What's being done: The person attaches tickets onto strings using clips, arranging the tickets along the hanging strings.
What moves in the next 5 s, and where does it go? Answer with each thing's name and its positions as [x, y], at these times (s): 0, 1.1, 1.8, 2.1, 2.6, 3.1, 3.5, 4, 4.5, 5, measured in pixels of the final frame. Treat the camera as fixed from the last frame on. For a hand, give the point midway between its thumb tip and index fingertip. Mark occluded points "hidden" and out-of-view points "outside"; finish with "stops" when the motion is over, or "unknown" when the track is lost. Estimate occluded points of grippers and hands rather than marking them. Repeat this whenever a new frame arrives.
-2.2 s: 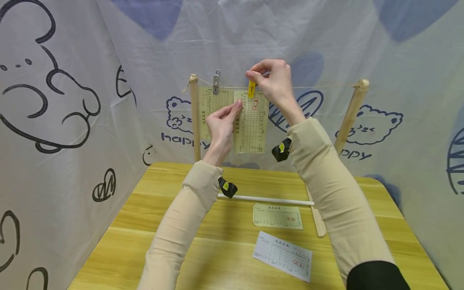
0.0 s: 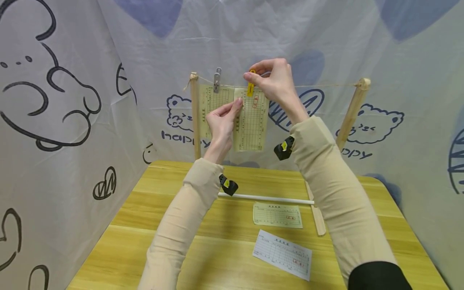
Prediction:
left hand: [239, 102] [238, 106] [235, 116] [234, 115] [233, 115] [230, 121] [230, 169] [250, 214] [256, 218] [256, 224]
right hand: [244, 77] [246, 77] [246, 80] [246, 80] [246, 80] [255, 77] [299, 142] [324, 206] [328, 212] [325, 216]

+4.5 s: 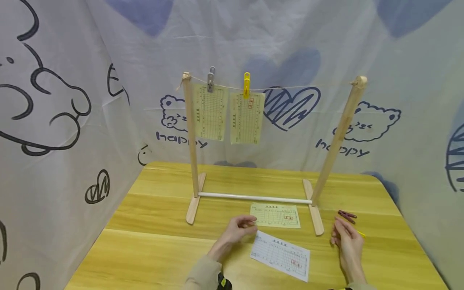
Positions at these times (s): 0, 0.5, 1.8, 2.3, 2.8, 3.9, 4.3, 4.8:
white ticket with red stamp: [281, 255] [281, 255] [248, 245] [247, 245] [236, 245] [230, 242] stops
left hand: [254, 220] [254, 227] [226, 225] [252, 227] [239, 229] stops

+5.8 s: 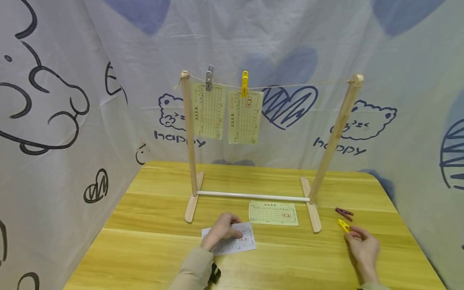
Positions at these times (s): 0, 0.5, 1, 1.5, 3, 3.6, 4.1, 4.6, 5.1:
white ticket with red stamp: [229, 239] [229, 239] [229, 239] [229, 239] [232, 240] [242, 222] [246, 202] [253, 194] [260, 187]
yellow plastic clip: [346, 227] [335, 223] [335, 222] [336, 221] [338, 202] [340, 194] [338, 186] [332, 174] [329, 155]
left hand: [241, 227] [241, 227] [241, 227] [241, 227] [239, 218] [238, 198] [239, 186] [244, 176] [252, 168]
right hand: [342, 226] [331, 222] [331, 223] [332, 221] [339, 196] [338, 188] [337, 181] [330, 169] [327, 152]

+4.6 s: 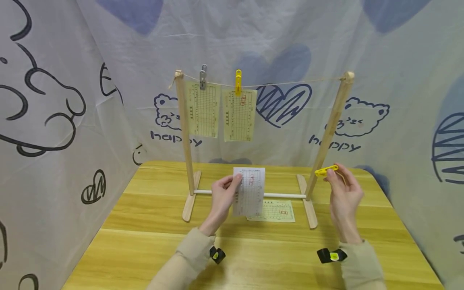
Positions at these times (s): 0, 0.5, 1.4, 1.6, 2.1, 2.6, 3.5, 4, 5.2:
white ticket with red stamp: [249, 192] [256, 185] [265, 170] [266, 166] [269, 156] [267, 148] [273, 135] [276, 132] [276, 126]
yellow plastic clip: [326, 171] [323, 152] [322, 127] [320, 122] [315, 105] [313, 92] [293, 77] [289, 72] [284, 71]
left hand: [240, 174] [248, 167] [255, 151] [256, 148] [255, 138] [254, 131] [258, 119] [259, 115] [259, 110]
right hand: [324, 165] [321, 149] [321, 123] [319, 118] [313, 102] [312, 89] [291, 73] [285, 69] [280, 62]

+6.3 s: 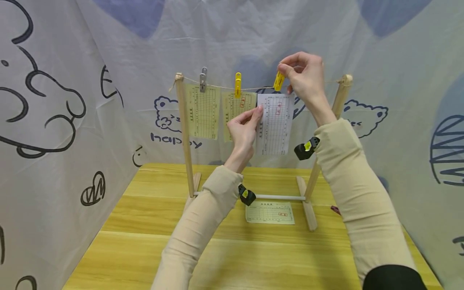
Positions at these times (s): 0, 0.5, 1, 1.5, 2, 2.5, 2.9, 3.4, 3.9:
left hand: [258, 109] [258, 108] [258, 107] [259, 106] [258, 107] [258, 107] [258, 107] [255, 113] [254, 122]
right hand: [275, 70] [275, 73] [273, 75] [273, 76] [272, 78] stops

